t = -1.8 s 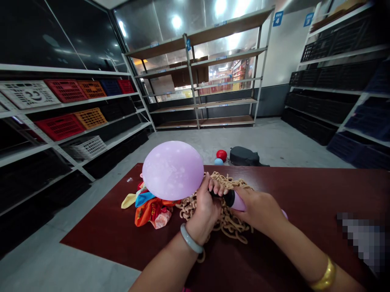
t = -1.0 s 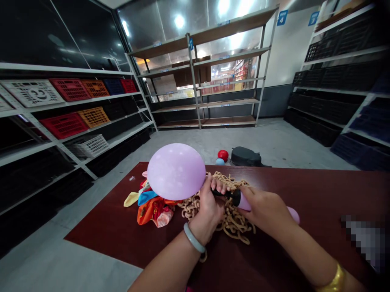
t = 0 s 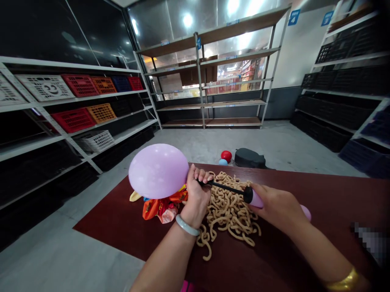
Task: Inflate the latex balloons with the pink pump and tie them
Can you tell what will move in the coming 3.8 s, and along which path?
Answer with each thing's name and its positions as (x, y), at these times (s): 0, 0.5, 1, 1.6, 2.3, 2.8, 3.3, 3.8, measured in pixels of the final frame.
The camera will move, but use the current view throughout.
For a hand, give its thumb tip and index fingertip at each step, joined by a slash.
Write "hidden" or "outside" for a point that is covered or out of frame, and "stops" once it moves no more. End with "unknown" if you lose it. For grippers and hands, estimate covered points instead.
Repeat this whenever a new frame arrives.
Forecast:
lilac latex balloon: (158, 170) (184, 168) (154, 160) (184, 167) (151, 155) (186, 166) (154, 159) (165, 168)
pink hand pump with black nozzle: (257, 198) (251, 203) (256, 196) (252, 202) (258, 197) (255, 203) (259, 198) (261, 199)
left hand: (196, 165)/(196, 178) (221, 175)/(225, 189) (191, 160)/(189, 173) (220, 173)/(222, 186) (190, 158)/(187, 172) (223, 173)/(224, 187) (198, 161)/(195, 174) (205, 166)/(205, 179)
right hand: (251, 201)/(250, 184) (245, 205)/(244, 191) (250, 201)/(249, 183) (247, 205)/(246, 189) (250, 201)/(250, 184) (246, 205)/(247, 191) (250, 203)/(251, 188) (252, 203)/(253, 188)

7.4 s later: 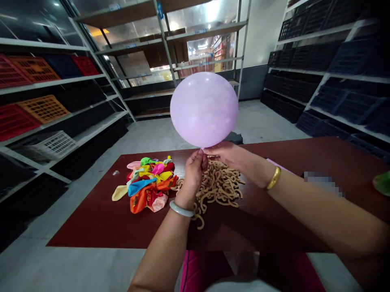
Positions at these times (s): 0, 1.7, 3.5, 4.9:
lilac latex balloon: (204, 109) (196, 131) (211, 115) (220, 132)
tan curved balloon clip: hidden (210, 156) hidden (224, 164)
left hand: (203, 151)/(203, 162) (196, 150)/(198, 156) (212, 144)/(210, 153) (223, 160)/(226, 165)
right hand: (205, 151)/(203, 149) (207, 151)/(208, 156) (212, 154)/(207, 155) (228, 157)/(227, 156)

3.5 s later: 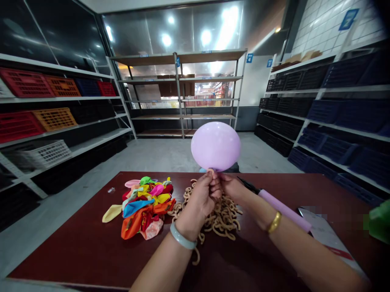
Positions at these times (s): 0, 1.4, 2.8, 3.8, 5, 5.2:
lilac latex balloon: (216, 146) (223, 160) (225, 156) stops
left hand: (216, 171)/(213, 178) (224, 187)/(227, 192) (226, 187)/(229, 192) (226, 189)/(229, 193) stops
right hand: (214, 180)/(209, 180) (229, 184)/(228, 183) (233, 186)/(230, 184) (232, 188)/(229, 186) stops

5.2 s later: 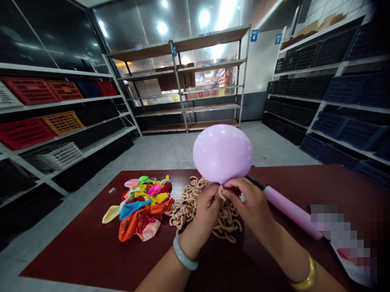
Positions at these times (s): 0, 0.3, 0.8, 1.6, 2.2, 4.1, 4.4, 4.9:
lilac latex balloon: (222, 153) (219, 153) (218, 155) (212, 147) (216, 157) hidden hidden hidden
pale green latex balloon: hidden hidden hidden hidden hidden (174, 167) (199, 170) (232, 187)
left hand: (225, 192)/(228, 196) (223, 192)/(226, 197) (220, 191)/(223, 199) (222, 188)/(226, 193) (230, 193)/(233, 201) (193, 182)/(191, 176) (205, 178)/(185, 167) (230, 198)/(234, 198)
right hand: (228, 192)/(226, 188) (225, 192)/(224, 189) (224, 190)/(228, 192) (226, 184)/(225, 182) (229, 178)/(232, 184) (182, 157)/(184, 161) (198, 162)/(199, 165) (225, 175)/(222, 170)

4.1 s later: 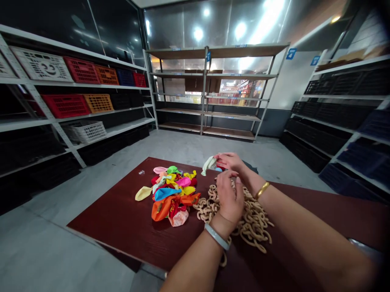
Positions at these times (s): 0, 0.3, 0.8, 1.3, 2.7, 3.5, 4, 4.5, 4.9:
pink hand pump with black nozzle: (332, 230) (332, 230) (332, 230) (319, 225) (291, 207) (293, 208) (291, 211) (283, 215) (280, 216)
pale green latex balloon: (209, 163) (238, 171) (276, 195) (216, 178) (232, 178) (236, 182) (231, 185) (226, 188) (201, 172)
left hand: (237, 180)/(236, 174) (243, 180)/(224, 164) (277, 204)/(276, 206) (223, 172)/(224, 164) (239, 174)/(243, 177) (253, 182)/(257, 184) (242, 176)/(247, 178) (242, 177)/(244, 192) (219, 166)/(217, 177)
right hand: (220, 155)/(219, 159) (241, 163)/(238, 166) (270, 181)/(263, 176) (299, 220)/(301, 203) (263, 208)/(263, 187) (264, 209)/(262, 189) (261, 211)/(259, 190) (255, 216)/(253, 193) (255, 218)/(254, 199)

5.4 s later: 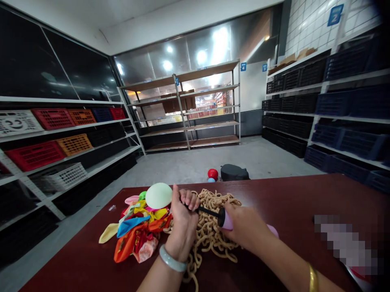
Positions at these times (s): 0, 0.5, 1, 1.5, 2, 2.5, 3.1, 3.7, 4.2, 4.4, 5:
pink hand pump with black nozzle: (230, 221) (230, 217) (236, 215) (226, 201) (238, 173) (222, 177) (227, 176) (233, 174) (225, 182) (222, 179) (231, 174)
pale green latex balloon: (159, 195) (167, 191) (155, 195) (165, 176) (151, 175) (143, 172) (146, 173) (115, 176) (150, 172) (141, 172) (126, 178)
left hand: (178, 185)/(184, 202) (190, 183)/(193, 202) (182, 185)/(184, 200) (193, 170)/(195, 186) (177, 163)/(180, 177) (179, 155)/(182, 172) (181, 157)/(185, 174) (157, 154)/(162, 170) (186, 157)/(193, 175) (180, 155)/(187, 174) (172, 156)/(177, 175)
right hand: (225, 226)/(226, 213) (220, 221)/(223, 207) (228, 218)/(228, 203) (217, 204)/(221, 194) (231, 179)/(233, 171) (216, 179)/(217, 172) (221, 178)/(221, 171) (224, 175)/(228, 169) (217, 182)/(220, 175) (214, 182)/(217, 173) (222, 175)/(224, 167)

